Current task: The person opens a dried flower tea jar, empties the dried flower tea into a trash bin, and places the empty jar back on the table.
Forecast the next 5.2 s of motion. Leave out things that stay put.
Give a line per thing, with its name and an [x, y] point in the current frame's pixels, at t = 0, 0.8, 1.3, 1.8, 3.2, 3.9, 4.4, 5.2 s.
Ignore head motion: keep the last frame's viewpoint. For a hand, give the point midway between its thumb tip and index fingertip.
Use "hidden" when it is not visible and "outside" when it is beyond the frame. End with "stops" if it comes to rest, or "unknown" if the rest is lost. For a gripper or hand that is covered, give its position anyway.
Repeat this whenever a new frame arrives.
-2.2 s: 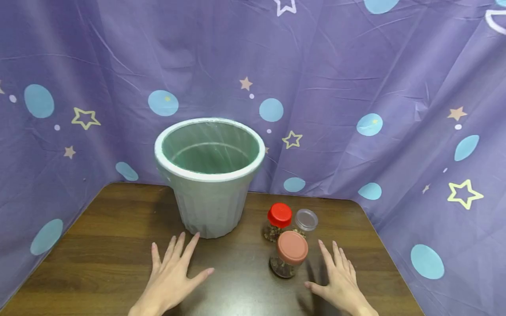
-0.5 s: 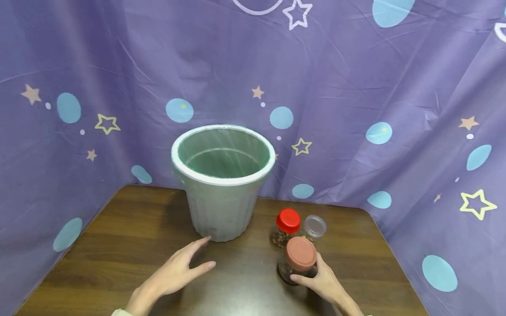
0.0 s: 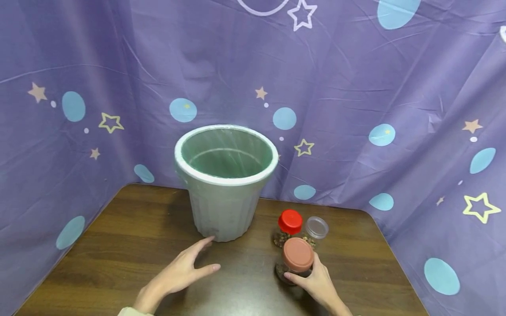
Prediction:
clear jar of dried flower tea: [293, 267] [278, 269] [268, 270] [260, 273] [260, 274] [264, 266] [262, 271] [265, 272]
salmon-pink jar lid: [298, 254] [281, 256] [268, 260] [257, 263] [252, 262] [254, 258] [253, 258] [257, 261]
left hand: [210, 251] [227, 252] [240, 258] [247, 259] [253, 261] [258, 254] [254, 258] [259, 261]
right hand: [289, 261] [273, 264] [262, 267] [252, 270] [246, 270] [249, 265] [247, 270] [249, 273]

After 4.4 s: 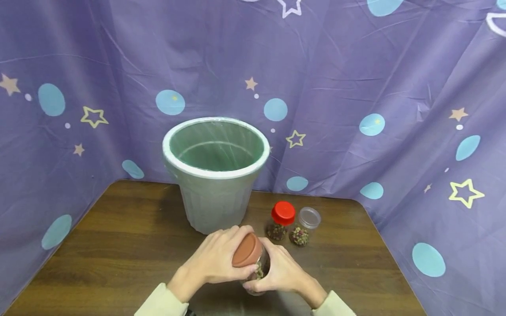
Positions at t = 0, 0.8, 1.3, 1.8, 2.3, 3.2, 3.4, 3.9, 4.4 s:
left hand: [248, 251] [253, 254] [252, 245] [253, 242] [249, 255] [254, 245] [254, 244] [251, 234] [251, 259]
right hand: [240, 263] [243, 266] [242, 259] [244, 255] [243, 258] [247, 257] stops

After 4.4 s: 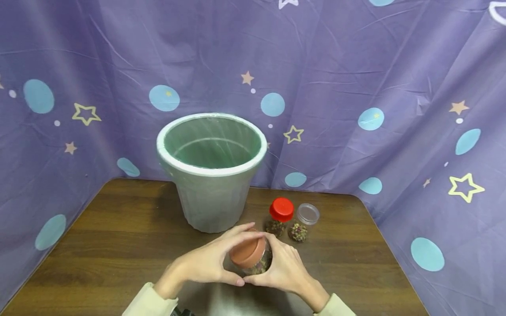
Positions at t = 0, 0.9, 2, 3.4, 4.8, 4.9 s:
left hand: [248, 258] [252, 248] [250, 239] [252, 257] [251, 246] [249, 245]

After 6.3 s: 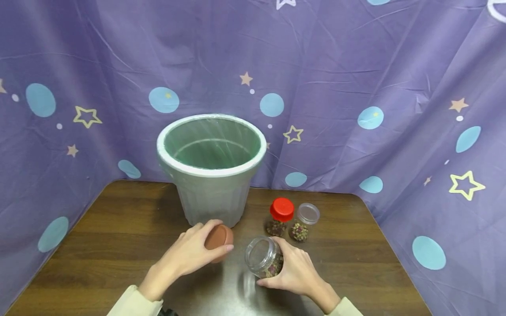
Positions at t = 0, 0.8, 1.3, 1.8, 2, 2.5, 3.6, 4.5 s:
salmon-pink jar lid: [218, 241] [204, 243] [197, 245] [195, 247] [195, 248] [196, 249] [197, 252] [196, 253]
left hand: [222, 234] [205, 238] [196, 239] [193, 241] [193, 242] [195, 242] [198, 246] [198, 248]

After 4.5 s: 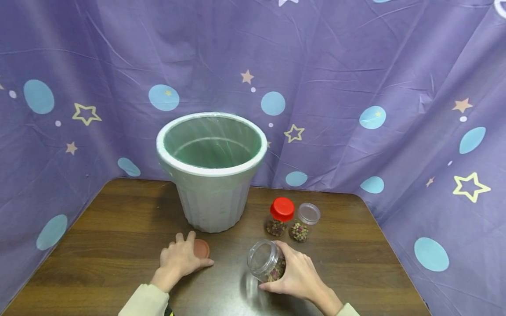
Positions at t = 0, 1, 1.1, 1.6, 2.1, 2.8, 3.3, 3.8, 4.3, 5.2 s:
clear jar of dried flower tea: [267, 262] [271, 261] [272, 261] [276, 255] [283, 244] [294, 229] [297, 214] [297, 205] [298, 193] [297, 171]
left hand: [197, 248] [191, 244] [190, 244] [187, 237] [181, 227] [167, 209] [155, 188] [146, 164] [152, 138] [156, 140]
right hand: [260, 264] [263, 263] [263, 263] [268, 257] [278, 246] [288, 231] [290, 216] [290, 207] [292, 194] [293, 170]

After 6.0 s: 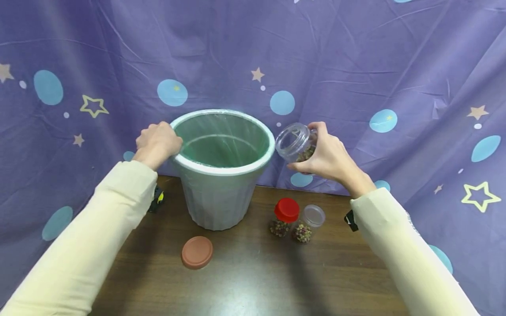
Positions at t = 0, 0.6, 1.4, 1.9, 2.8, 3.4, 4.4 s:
clear jar of dried flower tea: [297, 144] [285, 137] [269, 133] [263, 136] [259, 137] [259, 136] [249, 141]
right hand: [294, 146] [280, 138] [267, 130] [264, 132] [266, 128] [266, 129] [253, 128]

